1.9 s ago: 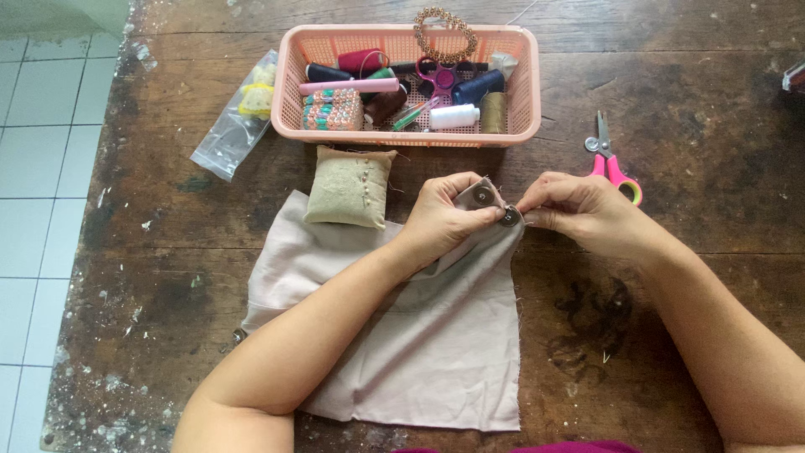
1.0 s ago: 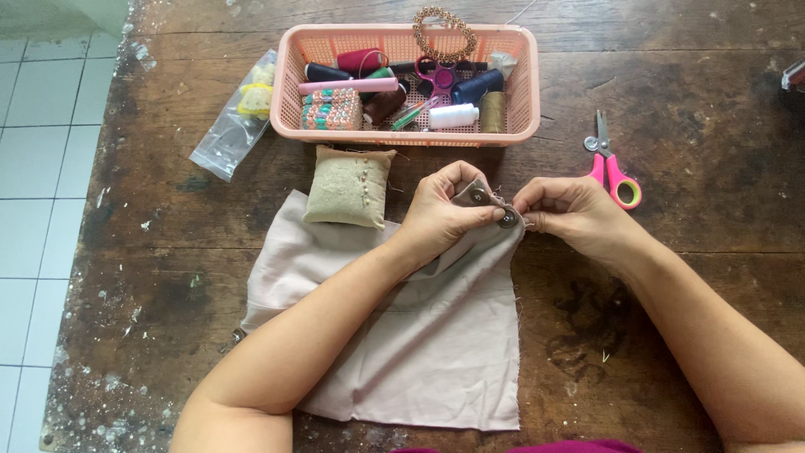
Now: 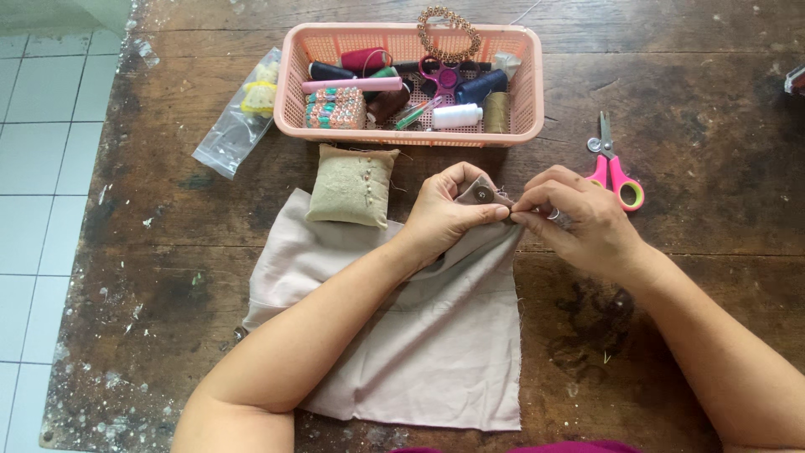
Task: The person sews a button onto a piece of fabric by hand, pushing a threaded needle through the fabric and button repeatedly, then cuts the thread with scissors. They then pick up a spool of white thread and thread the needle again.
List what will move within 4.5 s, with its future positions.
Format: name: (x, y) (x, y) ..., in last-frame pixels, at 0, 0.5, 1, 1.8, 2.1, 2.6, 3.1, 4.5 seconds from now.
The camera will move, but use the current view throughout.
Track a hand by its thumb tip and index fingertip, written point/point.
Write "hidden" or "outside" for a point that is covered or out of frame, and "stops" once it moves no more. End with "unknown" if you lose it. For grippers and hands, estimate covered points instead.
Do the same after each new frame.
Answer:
sewing needle with white thread: (513, 214) (514, 216) (548, 194) (523, 221) (529, 213) (518, 213) stops
right hand: (518, 219)/(522, 207) (523, 223)/(533, 209) (556, 195)/(550, 195) (523, 232)/(533, 215) (533, 219)/(541, 214) (523, 229)/(515, 200) (535, 220)/(535, 209) (527, 229)/(530, 209)

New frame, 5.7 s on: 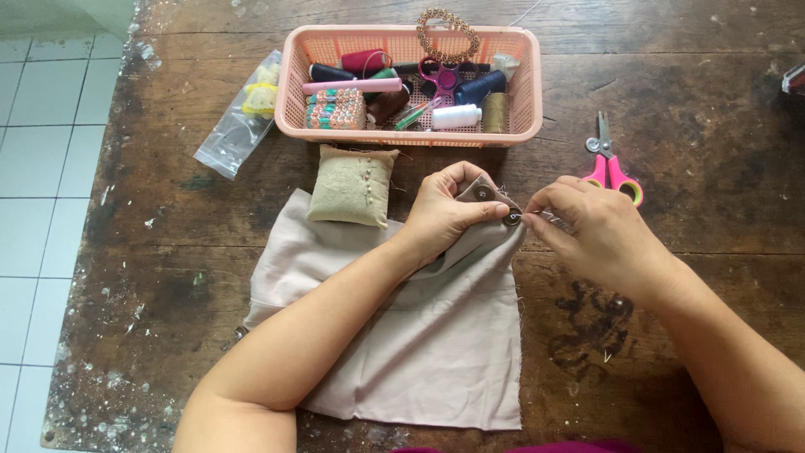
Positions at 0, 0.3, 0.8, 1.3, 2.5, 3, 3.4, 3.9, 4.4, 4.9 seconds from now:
right hand: (528, 222)/(537, 211) (541, 213)/(550, 204) (525, 228)/(532, 210) (547, 211)/(555, 203) (530, 225)/(535, 213) (530, 221)/(534, 203) (530, 223)/(537, 211) (539, 211)/(540, 201) (535, 223)/(523, 207) (540, 231)/(521, 211)

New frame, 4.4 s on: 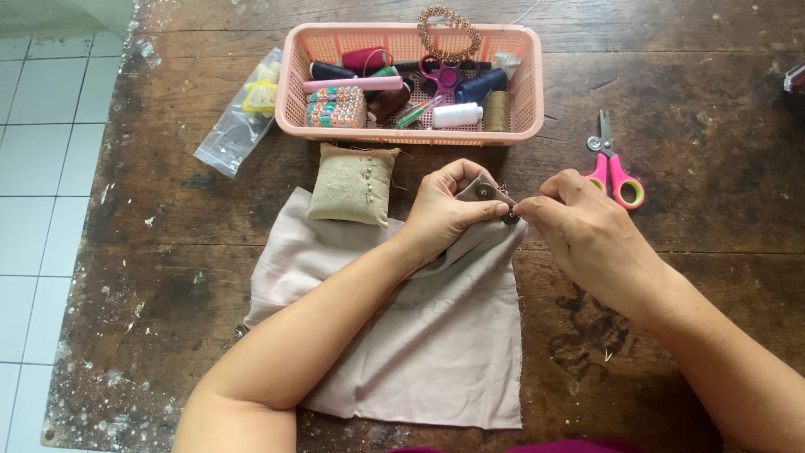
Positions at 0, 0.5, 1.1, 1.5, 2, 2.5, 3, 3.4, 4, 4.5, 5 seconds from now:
sewing needle with white thread: (513, 210) (512, 214) (521, 220) (509, 218) (520, 206) (530, 208) (584, 167) (576, 161) (525, 200) (524, 222) (555, 180)
left hand: (502, 206)/(491, 186) (502, 208)/(491, 184) (500, 205)/(487, 175) (502, 208)/(490, 170) (501, 205)/(489, 163) stops
right hand: (535, 222)/(524, 206) (541, 230)/(522, 210) (527, 228)/(534, 216) (521, 222)/(524, 209) (523, 219)/(513, 207) (541, 216)/(540, 213) (594, 169)/(597, 173) (570, 166)/(580, 161) (535, 204)/(530, 199) (533, 231)/(512, 202) (560, 183)/(561, 179)

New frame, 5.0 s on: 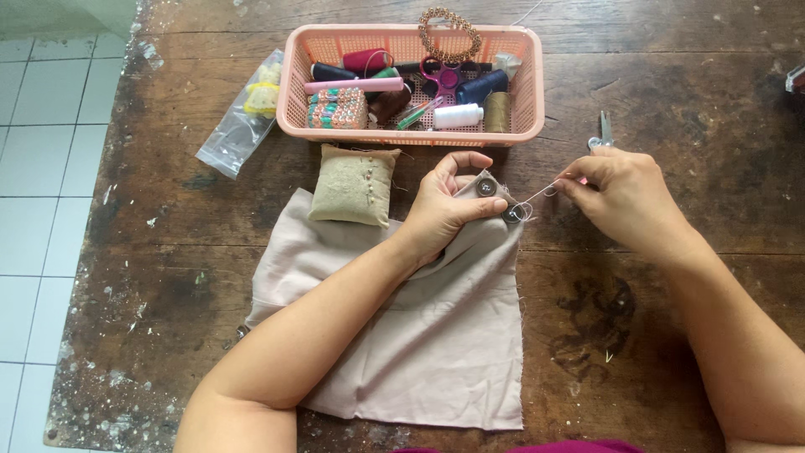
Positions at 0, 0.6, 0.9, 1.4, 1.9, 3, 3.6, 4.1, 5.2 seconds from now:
sewing needle with white thread: (556, 181) (526, 217) (525, 207) (540, 201) (524, 211) (520, 201) (525, 210) (523, 209) (623, 111)
right hand: (561, 184)/(562, 180) (533, 226)/(517, 198) (534, 212)/(528, 208) (545, 207)/(543, 202) (526, 224)/(517, 207) (532, 203)/(525, 199) (532, 217)/(527, 212) (534, 220)/(523, 214) (635, 113)/(629, 116)

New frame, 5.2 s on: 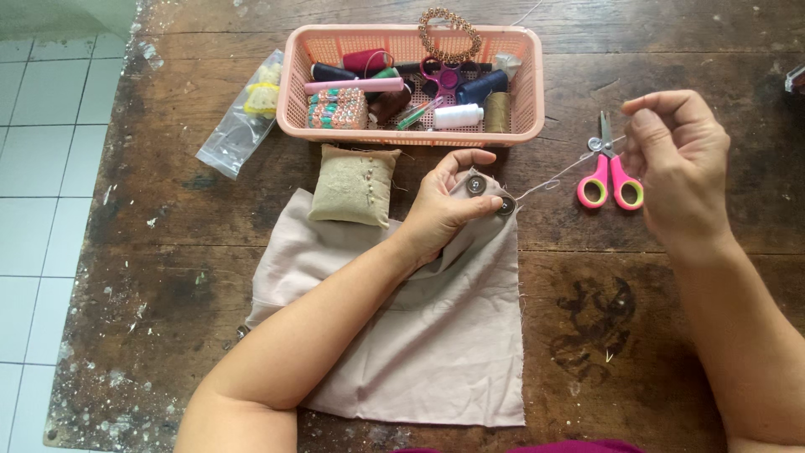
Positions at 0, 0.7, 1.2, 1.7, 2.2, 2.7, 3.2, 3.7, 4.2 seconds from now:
sewing needle with white thread: (623, 111) (520, 205) (520, 205) (519, 205) (519, 203) (518, 203) (518, 206) (520, 204) (513, 209)
right hand: (635, 113)/(629, 116) (533, 214)/(518, 206) (530, 219)/(516, 209) (528, 216)/(516, 208) (526, 215)/(512, 205) (525, 213)/(517, 203) (519, 215)/(515, 200) (528, 213)/(533, 194) (519, 211)/(532, 203)

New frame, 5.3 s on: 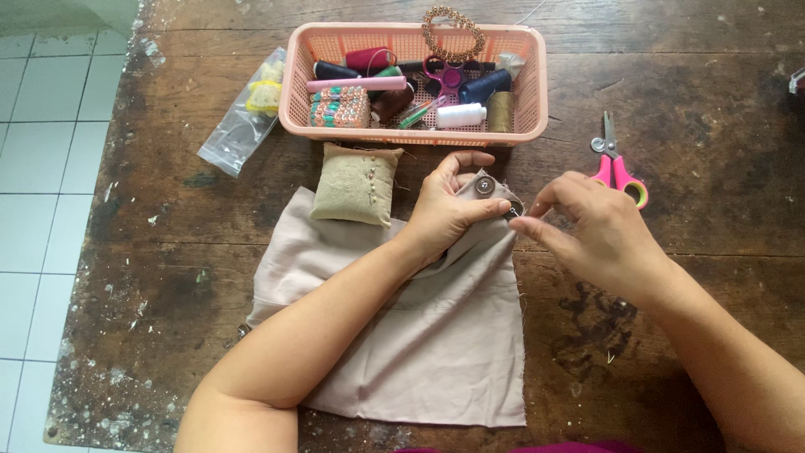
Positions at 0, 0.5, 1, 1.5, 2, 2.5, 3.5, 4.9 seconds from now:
sewing needle with white thread: (517, 216) (554, 192) (520, 210) (541, 200) (580, 168) (522, 209) (527, 207) (517, 207)
right hand: (519, 230)/(535, 210) (562, 192)/(569, 192) (523, 221)/(527, 200) (549, 204)/(555, 201) (588, 171)/(591, 164) (526, 220)/(531, 208) (536, 211)/(543, 207) (536, 220)/(528, 203)

